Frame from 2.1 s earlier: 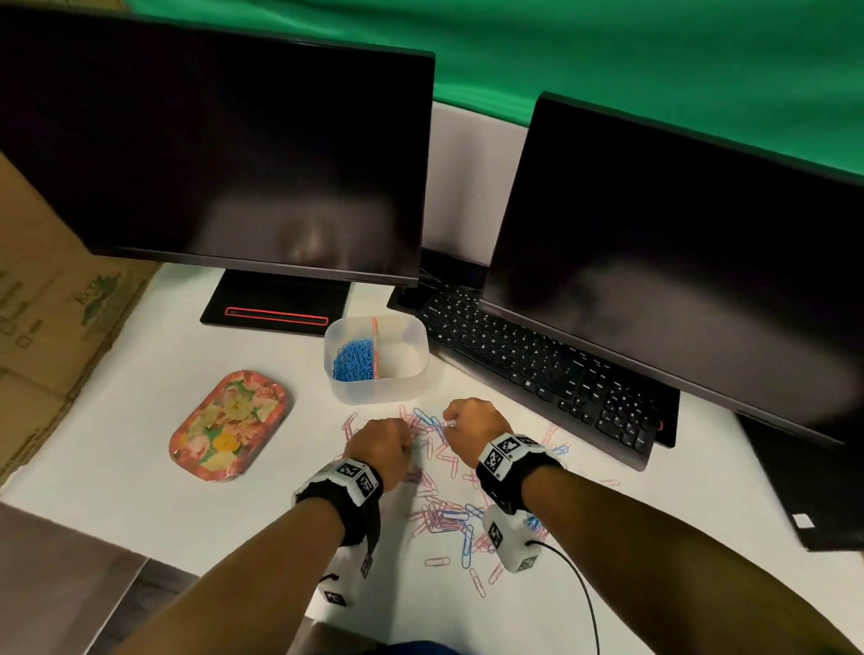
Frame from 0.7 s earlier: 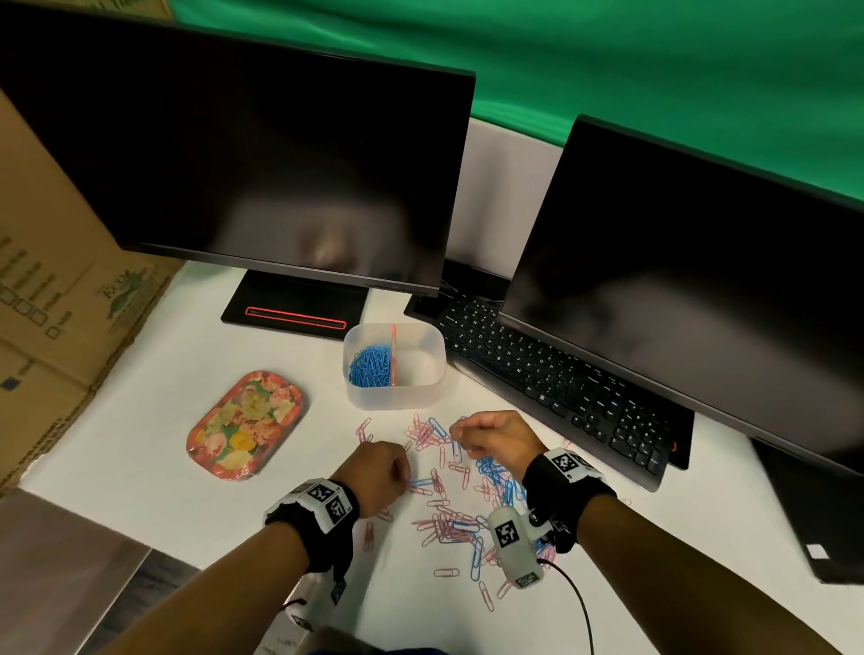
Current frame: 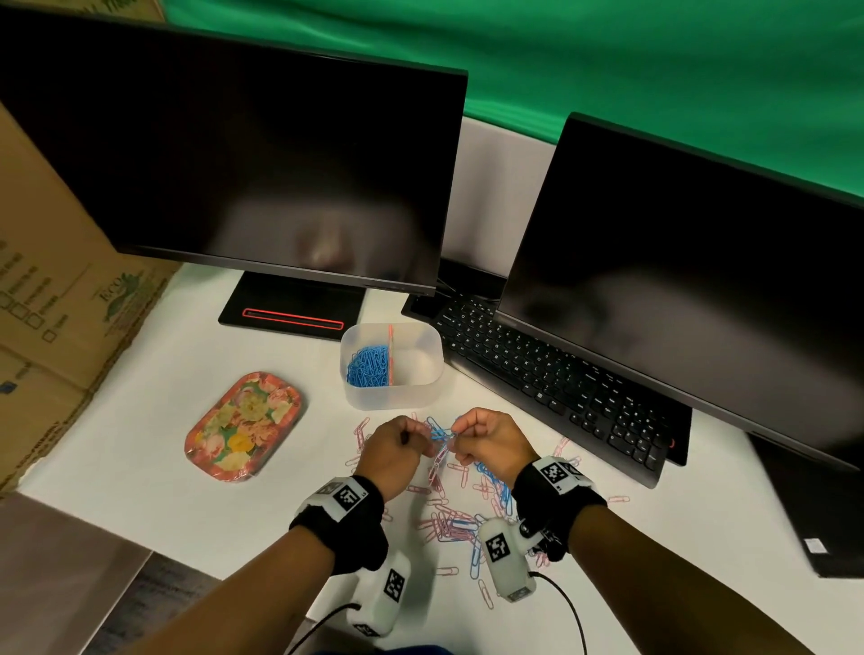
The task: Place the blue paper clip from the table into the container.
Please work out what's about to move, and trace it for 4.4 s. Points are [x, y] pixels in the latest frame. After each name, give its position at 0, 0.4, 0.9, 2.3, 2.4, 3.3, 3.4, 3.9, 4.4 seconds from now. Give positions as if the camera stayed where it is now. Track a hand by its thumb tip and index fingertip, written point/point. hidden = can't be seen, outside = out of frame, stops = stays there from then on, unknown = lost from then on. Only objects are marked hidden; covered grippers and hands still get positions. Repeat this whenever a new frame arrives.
bunch of blue paper clips: [440, 439] [448, 432] [447, 435] [380, 453] [379, 453] [401, 462] [399, 451] [359, 364] hidden
left hand: [419, 436]/[429, 439] [427, 435]/[430, 435] [439, 445]/[445, 451] [381, 424]/[388, 430] [382, 421]/[391, 431] [393, 417]/[423, 423] [389, 412]/[421, 420] [342, 323]/[362, 339] [463, 413]/[477, 403]
right hand: [451, 448]/[454, 435] [455, 440]/[460, 425] [461, 439]/[460, 427] [452, 415]/[448, 418] [452, 420]/[444, 420] [400, 433]/[393, 427] [399, 422]/[392, 412] [526, 404]/[514, 406] [522, 482]/[512, 451]

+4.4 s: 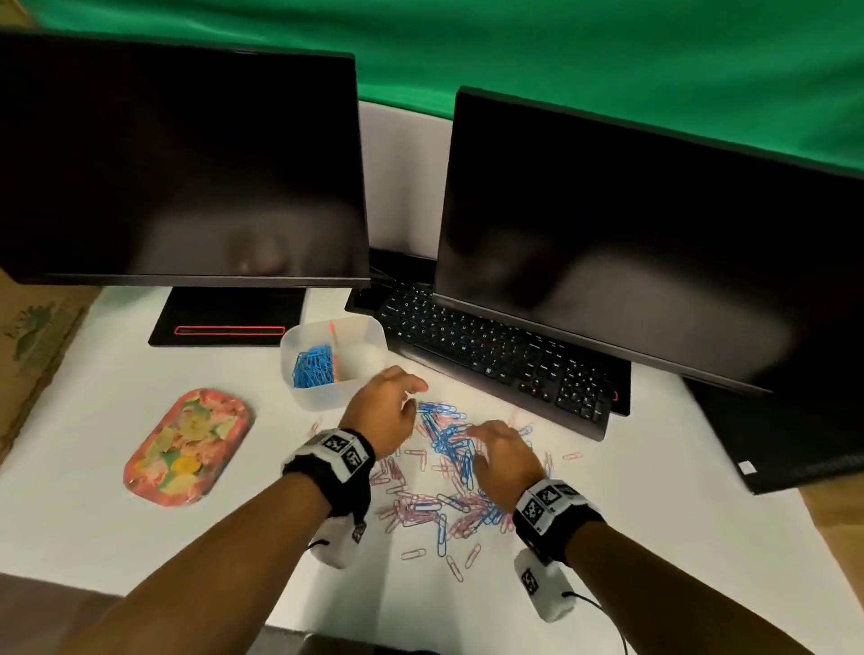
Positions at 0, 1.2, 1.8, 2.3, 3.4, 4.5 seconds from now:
left hand: [411, 398]/[425, 386] [388, 422]/[396, 408] [391, 424]/[392, 421] [404, 418]/[415, 405] [418, 439]/[424, 434] [409, 408]/[412, 421]
right hand: [478, 455]/[467, 428] [467, 408]/[448, 401] [460, 418]/[457, 426] [429, 415]/[423, 403] [462, 412]/[446, 407] [450, 454]/[450, 452]

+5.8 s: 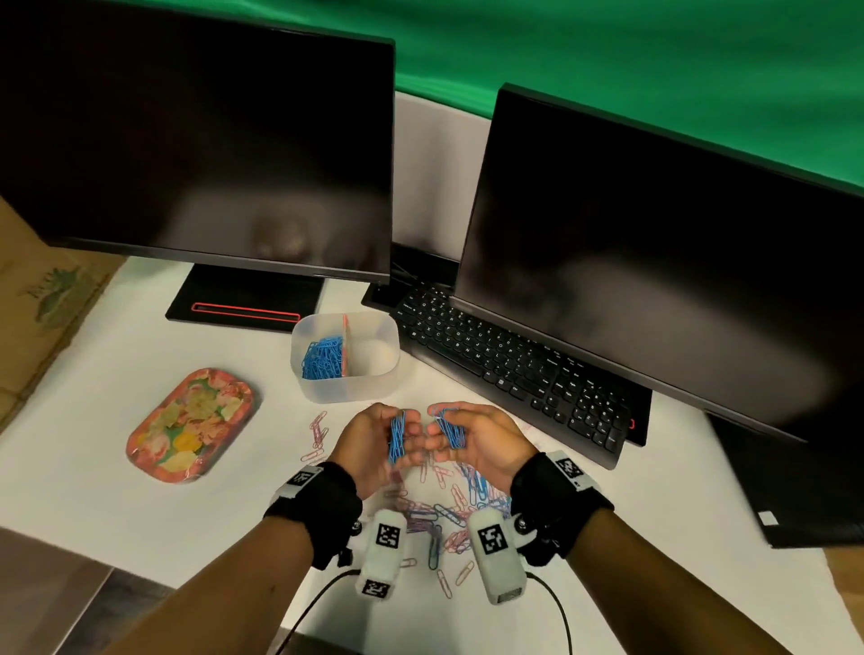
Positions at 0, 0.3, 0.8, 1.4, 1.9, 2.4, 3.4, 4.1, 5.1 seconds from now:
bunch of blue paper clips: [397, 438] [386, 419] [308, 357] hidden hidden hidden hidden hidden hidden
bunch of blue paper clips: hidden hidden hidden hidden hidden hidden [447, 436] [432, 447] [422, 447]
left hand: [399, 412]/[421, 419] [368, 385]/[405, 393] [289, 316]/[320, 333] [387, 390]/[393, 389] [393, 451]/[400, 451] [407, 457]/[413, 455] [438, 422]/[447, 424] [423, 436]/[437, 431] [417, 445]/[422, 419]
right hand: [443, 416]/[429, 413] [399, 389]/[390, 391] [490, 403]/[473, 401] [474, 479]/[496, 481] [470, 481]/[479, 482] [479, 484]/[481, 495] [461, 439]/[456, 442] [476, 448]/[472, 452] [468, 471]/[469, 467]

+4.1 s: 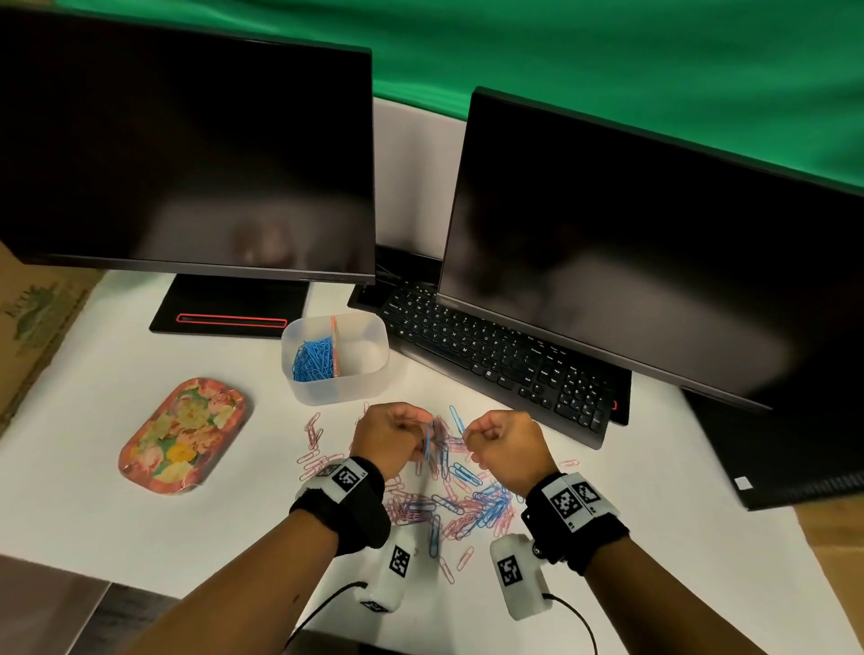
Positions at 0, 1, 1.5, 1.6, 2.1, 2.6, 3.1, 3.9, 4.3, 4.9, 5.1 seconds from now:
bunch of blue paper clips: [427, 439] [417, 440] [412, 440] [420, 441] [414, 438] [409, 434] [404, 431] [407, 432] [405, 464] [393, 450] [389, 445]
left hand: [417, 429]/[431, 423] [412, 438]/[415, 413] [408, 435]/[417, 414] [419, 429]/[435, 417] [444, 459]/[437, 460] [421, 448]/[427, 454] [424, 438]/[430, 435] [403, 395]/[422, 414] [419, 468]/[418, 478] [409, 471]/[413, 475] [398, 465]/[416, 461]
right hand: [470, 437]/[466, 441] [463, 461]/[463, 457] [458, 428]/[452, 432] [446, 420]/[441, 423] [466, 467]/[465, 462] [474, 455]/[464, 452] [446, 438]/[447, 431] [419, 412]/[416, 410] [441, 504]/[442, 495] [460, 478]/[453, 472] [463, 483]/[451, 469]

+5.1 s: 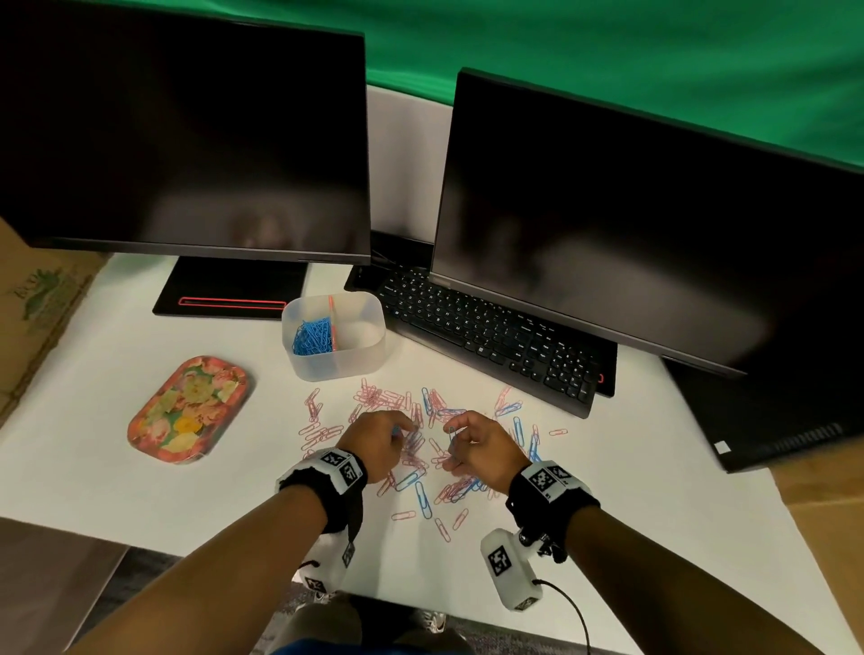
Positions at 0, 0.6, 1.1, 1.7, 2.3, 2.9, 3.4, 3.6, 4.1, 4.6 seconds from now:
bunch of blue paper clips: [386, 414] [374, 401] [367, 398] [386, 393] [381, 385] [378, 374] [345, 378] [343, 370] [294, 329] hidden
left hand: [395, 434]/[412, 431] [401, 401]/[401, 401] [395, 400]/[396, 399] [373, 387]/[381, 389] [372, 377]/[380, 376] [368, 370]/[376, 370] [346, 351]/[358, 355] [332, 331]/[365, 339] [284, 291]/[303, 301] [352, 335]/[360, 333]
right hand: [457, 448]/[446, 435] [429, 488]/[425, 479] [430, 489]/[424, 470] [435, 481]/[427, 475] [416, 411]/[397, 402] [412, 406]/[416, 417] [398, 378]/[396, 382] [350, 337]/[344, 345] [436, 364]/[420, 365] [431, 528]/[420, 509]

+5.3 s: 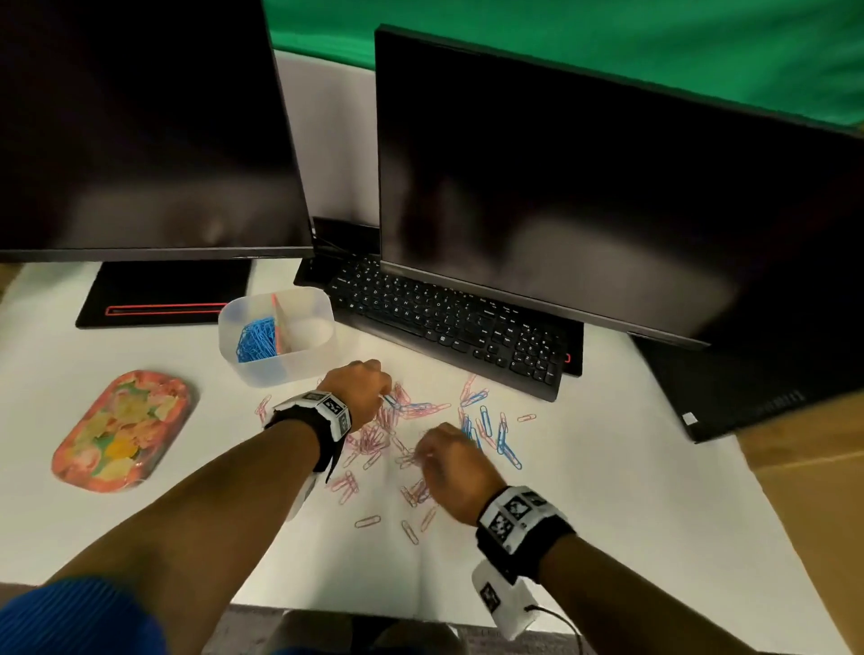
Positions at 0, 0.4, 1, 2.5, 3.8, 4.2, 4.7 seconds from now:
bunch of blue paper clips: hidden hidden [387, 394] [391, 399] [457, 457] [452, 452] [442, 451]
left hand: [379, 394]/[387, 390] [384, 391]/[391, 386] [374, 395]/[382, 393] [388, 388]/[395, 390] [458, 460]/[454, 454] [440, 449]/[448, 445] [433, 450]/[437, 444]
right hand: [426, 454]/[414, 457] [505, 427]/[495, 419] [425, 399]/[422, 387] [467, 447]/[451, 432] [480, 416]/[479, 421] [491, 412]/[483, 407] [504, 423]/[499, 427]

